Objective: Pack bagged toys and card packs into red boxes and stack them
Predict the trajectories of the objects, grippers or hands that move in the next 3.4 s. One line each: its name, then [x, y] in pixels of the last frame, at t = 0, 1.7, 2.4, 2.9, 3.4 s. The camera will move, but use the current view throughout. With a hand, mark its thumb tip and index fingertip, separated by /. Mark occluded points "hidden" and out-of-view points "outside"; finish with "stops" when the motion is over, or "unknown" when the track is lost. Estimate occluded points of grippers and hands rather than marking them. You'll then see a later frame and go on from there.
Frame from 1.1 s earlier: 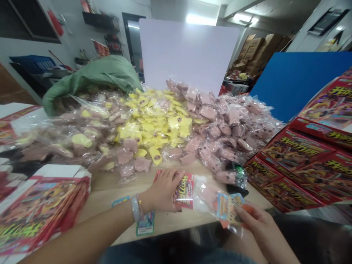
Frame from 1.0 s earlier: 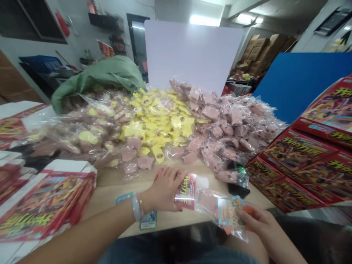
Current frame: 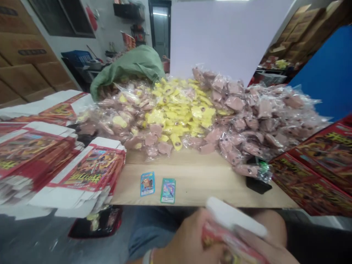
red printed toy box: [231, 241] [235, 177] [227, 180] [235, 176] [236, 175]
bagged pink toy: [249, 170] [249, 170] [242, 135] hidden hidden
left hand: [221, 251]/[217, 226] [226, 184]/[234, 175] [220, 183]/[231, 173] [226, 180]/[234, 170] [225, 181]/[231, 177]
right hand: [237, 221]/[221, 206] [280, 182]/[275, 183] [247, 133]/[246, 133] [265, 178]/[261, 179] [237, 176]/[235, 189]

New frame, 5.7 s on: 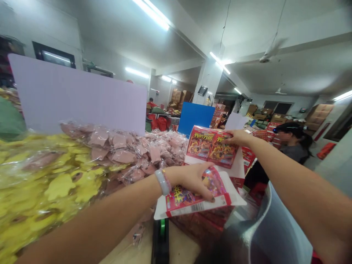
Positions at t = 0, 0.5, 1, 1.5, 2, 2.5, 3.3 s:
red printed toy box: [224, 149] [218, 155] stops
red printed toy box: [195, 192] outside hidden hidden hidden outside outside
left hand: [214, 203]/[219, 170] outside/[138, 252] unknown

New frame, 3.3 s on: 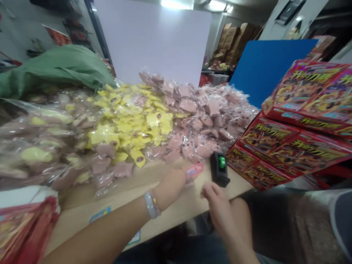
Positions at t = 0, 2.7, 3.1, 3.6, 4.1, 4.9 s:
red printed toy box: [191, 173] [164, 185] [172, 188] outside outside outside
left hand: [187, 177]/[187, 178] [169, 200]/[176, 169] [180, 197]/[174, 168] outside/[171, 211] outside/[173, 235] outside/[157, 232]

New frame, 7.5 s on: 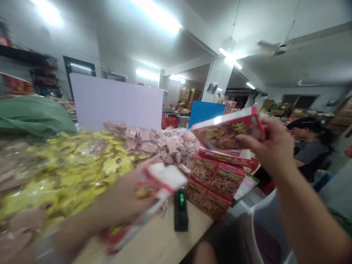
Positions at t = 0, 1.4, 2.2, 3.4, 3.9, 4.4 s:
red printed toy box: [228, 132] [208, 154] stops
red printed toy box: [144, 205] outside outside [128, 254] outside outside
left hand: [178, 191]/[178, 159] outside outside outside/[127, 245] outside/[27, 263] outside
right hand: [230, 138]/[241, 126] outside outside [140, 247]/outside [113, 250]/[122, 241] outside

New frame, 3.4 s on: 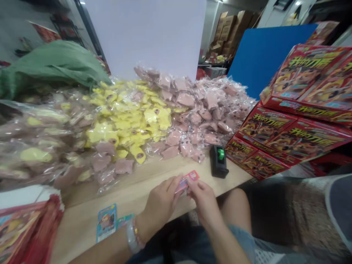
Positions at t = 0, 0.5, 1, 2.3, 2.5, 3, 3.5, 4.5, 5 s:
red printed toy box: [186, 183] [166, 191] [163, 191] [148, 178] [146, 176] [149, 195] [165, 223] outside outside
blue card pack: [107, 221] [107, 221] [126, 230] [166, 155] [197, 152] [196, 183] hidden hidden hidden
bagged pink toy: hidden hidden hidden hidden [184, 157] [186, 187] hidden hidden hidden
left hand: [178, 190]/[181, 176] [128, 195]/[119, 170] [90, 243]/[99, 232] unknown
right hand: [193, 180]/[193, 191] [170, 177]/[173, 172] [130, 225]/[129, 229] [171, 152]/[172, 154] [193, 155]/[191, 155] [202, 180]/[201, 178] [182, 208]/[183, 211] [192, 244]/[177, 225] outside

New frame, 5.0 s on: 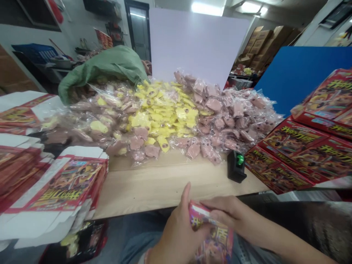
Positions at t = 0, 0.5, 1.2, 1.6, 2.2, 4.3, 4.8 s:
red printed toy box: [212, 233] [221, 231] [223, 231] [215, 229] [207, 165] outside hidden
left hand: [209, 227]/[188, 184] [220, 238]/[196, 184] [220, 240]/[197, 187] [214, 220]/[199, 187] [197, 166]/[205, 159] unknown
right hand: [212, 215]/[205, 220] [217, 206]/[205, 210] [216, 206]/[228, 218] [219, 213]/[206, 203] [245, 167]/[246, 167] outside unknown

